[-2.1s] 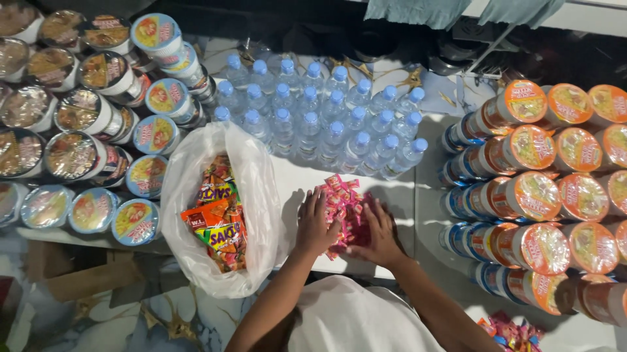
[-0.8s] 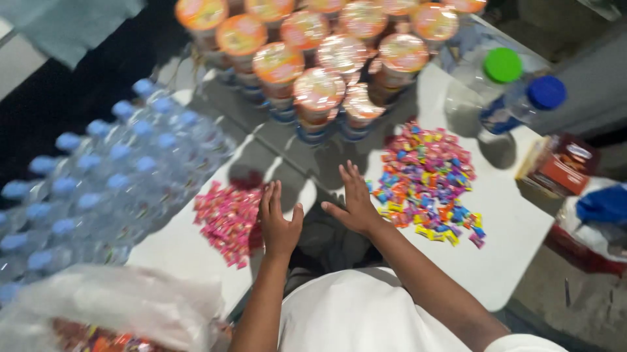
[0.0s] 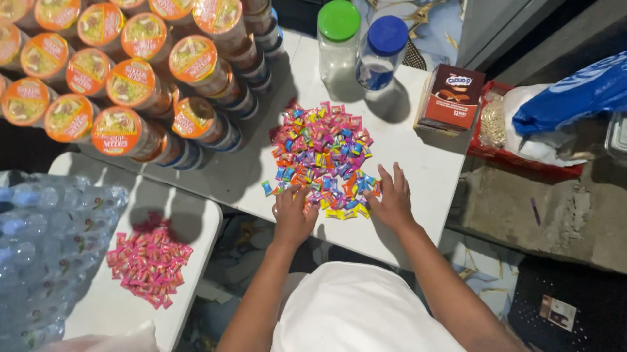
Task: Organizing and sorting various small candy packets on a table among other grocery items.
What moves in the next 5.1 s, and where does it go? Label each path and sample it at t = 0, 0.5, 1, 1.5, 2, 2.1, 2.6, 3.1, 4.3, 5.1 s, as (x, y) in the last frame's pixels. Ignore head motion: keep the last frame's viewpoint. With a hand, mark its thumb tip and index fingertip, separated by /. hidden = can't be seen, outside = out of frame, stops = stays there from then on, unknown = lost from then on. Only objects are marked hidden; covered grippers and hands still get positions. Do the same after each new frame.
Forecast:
small pink candy packet: hidden hidden hidden hidden (329, 155) (329, 155) (324, 169) (312, 173) (297, 194) (166, 264)
small pink candy packet: hidden hidden hidden hidden (345, 162) (342, 162) (336, 171) (331, 175) (314, 190) (178, 249)
left hand: (316, 209)/(309, 188) (329, 177)/(336, 161) (327, 164)/(326, 157) (333, 159)/(334, 155) (332, 155)/(336, 143) (330, 158)/(335, 144) (327, 177)/(332, 164) (317, 180)/(317, 167) (305, 199)/(299, 186) (170, 272)/(169, 266)
right hand: (366, 193)/(381, 166) (348, 177)/(343, 164) (346, 167)/(349, 160) (345, 164)/(348, 157) (346, 164)/(348, 156) (343, 163)/(346, 156) (337, 177)/(337, 167) (327, 182)/(329, 172) (314, 201)/(312, 184) (182, 257)/(176, 246)

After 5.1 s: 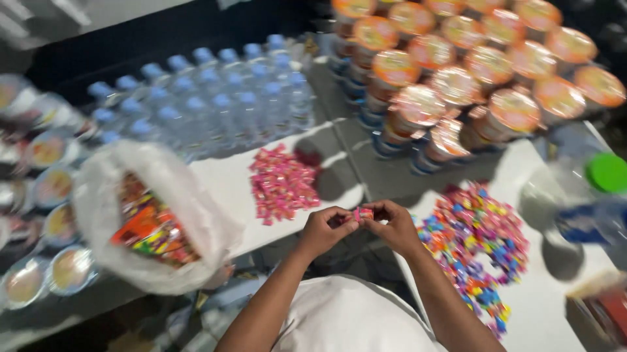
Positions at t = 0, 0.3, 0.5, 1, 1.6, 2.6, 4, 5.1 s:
small pink candy packet: (355, 215) (295, 202) (279, 200) (270, 205) (273, 185) (278, 181) hidden hidden
small pink candy packet: (365, 213) (309, 200) (307, 190) (302, 182) (297, 172) (299, 169) hidden hidden
left hand: (355, 225)/(352, 218) (302, 206)/(301, 200) (285, 204)/(282, 199) (274, 207)/(272, 201) (277, 190)/(270, 182) (282, 188)/(275, 177) (284, 186)/(274, 169) (304, 203)/(270, 172)
right hand: (364, 221)/(365, 209) (319, 203)/(316, 198) (312, 193)/(309, 188) (301, 208)/(291, 198) (300, 178)/(295, 172) (299, 176)/(294, 168) (295, 177)/(292, 154) (308, 201)/(295, 152)

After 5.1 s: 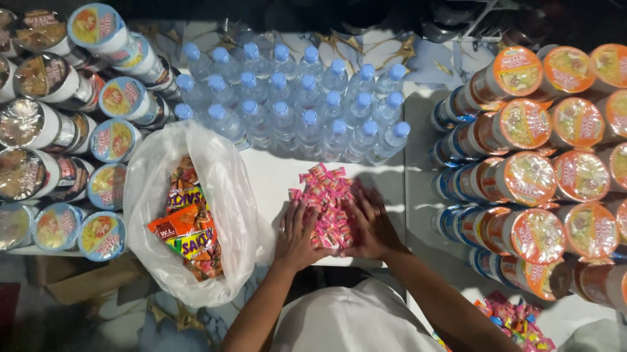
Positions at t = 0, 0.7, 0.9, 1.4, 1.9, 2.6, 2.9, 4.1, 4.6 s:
left hand: (335, 252)/(315, 206) (325, 226)/(307, 192) (313, 212)/(306, 192) (401, 284)/(413, 269) outside/(472, 351) (492, 330)/(505, 327) (494, 328)/(502, 330) outside outside
right hand: (340, 254)/(349, 199) (341, 237)/(369, 196) (343, 228)/(374, 195) (407, 292)/(455, 285) outside outside outside outside outside

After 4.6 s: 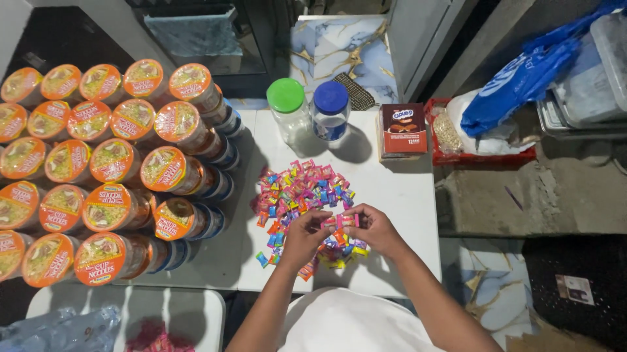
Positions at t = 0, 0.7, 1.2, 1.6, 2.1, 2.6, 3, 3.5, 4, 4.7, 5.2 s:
small pink candy packet: (329, 223) (264, 279) outside outside outside hidden hidden hidden hidden hidden hidden
small pink candy packet: (349, 221) (301, 245) (200, 339) outside hidden hidden hidden hidden hidden hidden hidden
left hand: (334, 230)/(331, 217) (271, 284)/(261, 273) outside outside outside outside outside outside outside (261, 267)/(255, 253) (269, 219)/(265, 206)
right hand: (345, 231)/(345, 217) (300, 256)/(294, 242) (205, 347)/(199, 338) outside/(163, 351) outside outside outside outside outside/(130, 322) (300, 258)/(305, 218) (338, 213)/(339, 201)

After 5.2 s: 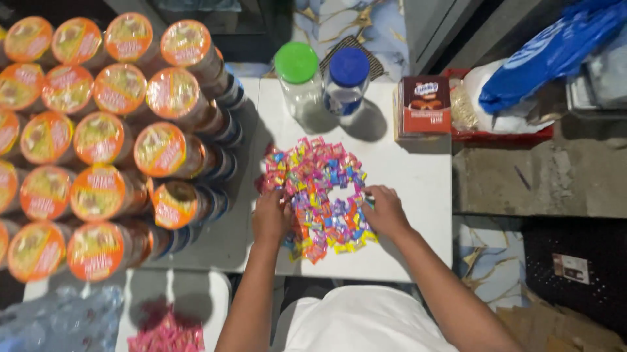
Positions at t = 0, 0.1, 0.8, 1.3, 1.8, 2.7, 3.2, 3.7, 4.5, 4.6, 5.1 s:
small pink candy packet: hidden hidden hidden (277, 200) (303, 206) (329, 222) (348, 236) (344, 259) outside outside hidden
small pink candy packet: hidden hidden hidden (292, 194) (327, 201) (350, 219) (367, 235) (362, 248) outside outside hidden
left hand: (289, 206)/(285, 192) (289, 194)/(283, 181) (280, 200)/(278, 191) (284, 205)/(277, 190) (309, 213)/(304, 201) (334, 229)/(329, 213) (354, 245)/(350, 229) (354, 265)/(345, 251) outside outside outside
right hand: (363, 204)/(365, 190) (358, 200)/(358, 189) (287, 188)/(290, 179) (300, 199)/(297, 188) (329, 206)/(328, 196) (346, 228)/(344, 215) (364, 244)/(358, 228) (363, 258)/(356, 243) outside outside outside

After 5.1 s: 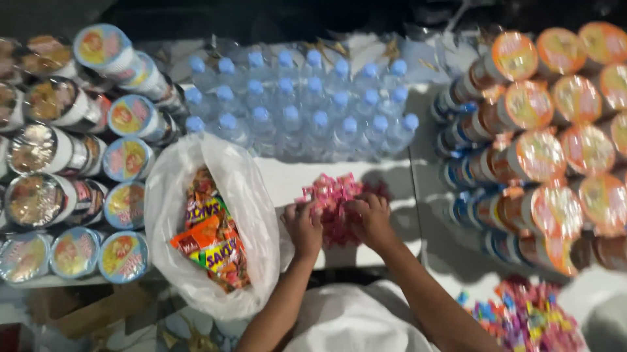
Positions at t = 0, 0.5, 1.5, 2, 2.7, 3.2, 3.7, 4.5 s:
left hand: (319, 210)/(314, 201) (328, 198)/(314, 182) (338, 227)/(324, 194) (346, 227)/(329, 194) (423, 280)/(439, 258) outside outside (496, 329)/(522, 318)
right hand: (352, 221)/(347, 205) (340, 229)/(344, 188) (353, 245)/(363, 195) (344, 247)/(370, 198) (431, 299)/(495, 287) outside outside outside

